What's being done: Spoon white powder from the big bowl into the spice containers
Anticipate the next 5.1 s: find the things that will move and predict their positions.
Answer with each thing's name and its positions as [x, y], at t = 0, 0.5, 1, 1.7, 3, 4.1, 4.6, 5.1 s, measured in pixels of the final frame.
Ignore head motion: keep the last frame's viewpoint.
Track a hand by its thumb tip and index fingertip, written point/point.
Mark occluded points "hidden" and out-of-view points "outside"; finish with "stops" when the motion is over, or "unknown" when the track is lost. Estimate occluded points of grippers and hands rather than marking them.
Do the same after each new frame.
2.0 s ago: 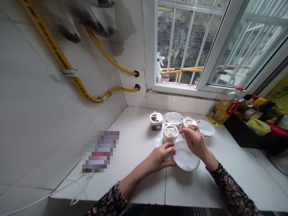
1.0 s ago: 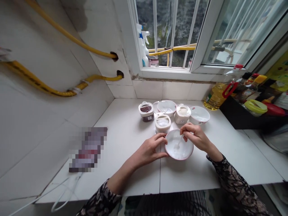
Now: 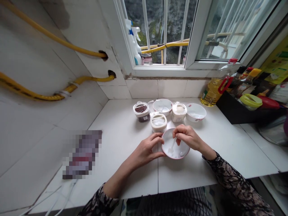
small white plastic spoon: [173, 145] [175, 136] [166, 121] [174, 141] [174, 133] [178, 138] [174, 144] [173, 143]
right hand: [176, 135]/[174, 140] [181, 126]/[179, 128] [176, 124]/[169, 125] [178, 131]/[175, 136] [181, 124]/[179, 126] [184, 128]/[181, 132] [178, 134]/[176, 139] [178, 133]/[175, 138]

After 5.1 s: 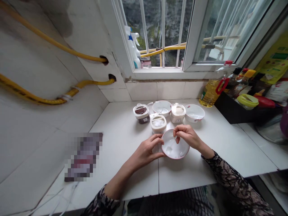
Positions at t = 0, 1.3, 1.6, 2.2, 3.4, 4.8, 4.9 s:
small white plastic spoon: [172, 143] [172, 126] [165, 123] [176, 131] [173, 138] [172, 144] [172, 144]
right hand: [177, 134]/[175, 138] [179, 121]/[177, 122] [175, 124]/[169, 125] [182, 124]/[179, 129] [180, 129]/[177, 131] [175, 135]/[172, 141] [176, 135]/[172, 140]

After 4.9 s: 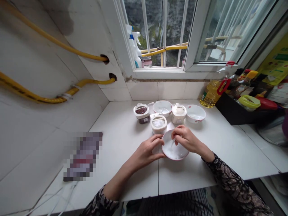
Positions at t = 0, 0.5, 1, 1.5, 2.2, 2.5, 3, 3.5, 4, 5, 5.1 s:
small white plastic spoon: [172, 145] [173, 141] [172, 143] [173, 140] [165, 123] [175, 131] [170, 144] [174, 140] [172, 131] [173, 141] [171, 145]
right hand: [176, 136]/[173, 141] [179, 131]/[177, 135] [176, 133]/[173, 138] [179, 131]/[176, 133] [175, 124]/[168, 126] [181, 125]/[177, 128] [176, 135]/[171, 140] [180, 130]/[177, 132] [179, 123]/[177, 125] [176, 134]/[174, 139] [174, 137]/[171, 142]

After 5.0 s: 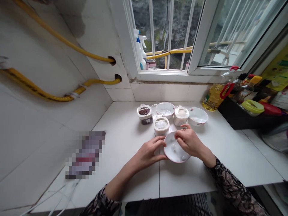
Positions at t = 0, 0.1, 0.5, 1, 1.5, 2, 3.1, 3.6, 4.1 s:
small white plastic spoon: [175, 143] [173, 147] [175, 142] [176, 141] [168, 125] [175, 124] [173, 148] [176, 142] [172, 122]
right hand: [178, 136]/[176, 141] [176, 139]/[174, 144] [181, 135]/[178, 139] [183, 131]/[180, 133] [177, 128]/[170, 129] [185, 123]/[181, 123] [176, 140]/[173, 145] [182, 133]/[179, 137] [181, 124]/[176, 124]

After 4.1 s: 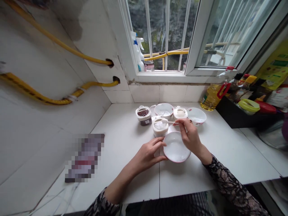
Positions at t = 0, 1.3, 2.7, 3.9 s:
small white plastic spoon: [170, 122] [175, 143] [175, 145] [170, 121]
right hand: [179, 124]/[175, 124] [181, 134]/[179, 139] [179, 137]/[176, 142] [179, 122]/[175, 123]

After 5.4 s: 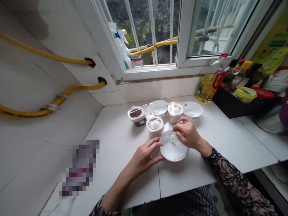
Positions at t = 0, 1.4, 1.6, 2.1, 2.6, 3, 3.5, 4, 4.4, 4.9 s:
small white plastic spoon: [174, 135] [175, 143] [175, 141] [170, 146] [170, 147] [172, 144] [165, 120] [160, 123] [159, 121] [171, 127]
right hand: [177, 130]/[174, 135] [179, 132]/[177, 137] [179, 130]/[177, 135] [173, 137]/[170, 143] [173, 139]/[170, 145] [176, 133]/[174, 137] [175, 117]/[172, 119] [169, 122]/[164, 123] [168, 121]/[164, 123] [179, 120]/[176, 124]

